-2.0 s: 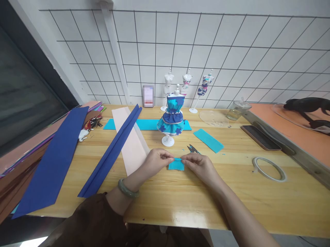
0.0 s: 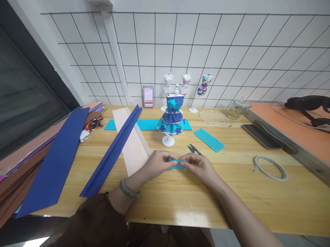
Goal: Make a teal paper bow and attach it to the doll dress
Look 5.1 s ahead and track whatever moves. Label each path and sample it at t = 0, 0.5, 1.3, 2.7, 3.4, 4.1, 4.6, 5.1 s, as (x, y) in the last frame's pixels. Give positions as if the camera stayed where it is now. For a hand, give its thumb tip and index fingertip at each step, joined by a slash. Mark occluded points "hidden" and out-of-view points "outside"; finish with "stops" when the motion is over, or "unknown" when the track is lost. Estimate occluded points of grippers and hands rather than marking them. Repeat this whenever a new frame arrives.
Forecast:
left hand: (179, 162)/(178, 163) (177, 160)/(174, 159) (176, 159)/(175, 158) (176, 159)/(176, 158) (175, 158)/(177, 157) (177, 160)/(176, 157) (176, 159)/(176, 156) (176, 159)/(176, 159)

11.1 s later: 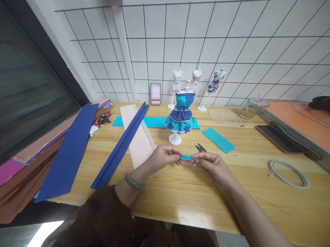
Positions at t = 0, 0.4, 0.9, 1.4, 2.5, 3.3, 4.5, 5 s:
right hand: (195, 161)/(192, 158) (192, 161)/(191, 162) (191, 161)/(186, 155) (191, 162)/(187, 160) (189, 163)/(185, 163) (189, 165)/(184, 163) (192, 161)/(188, 158) (192, 161)/(187, 159)

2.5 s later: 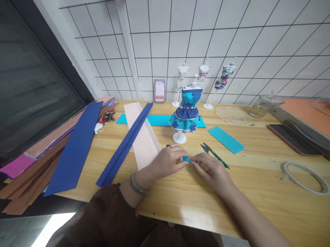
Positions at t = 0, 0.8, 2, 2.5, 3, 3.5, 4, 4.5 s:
right hand: (195, 163)/(190, 162) (195, 165)/(189, 163) (197, 160)/(193, 158) (198, 161)/(192, 158) (193, 163)/(189, 161) (194, 164)/(191, 154) (195, 163)/(192, 160) (195, 164)/(191, 162)

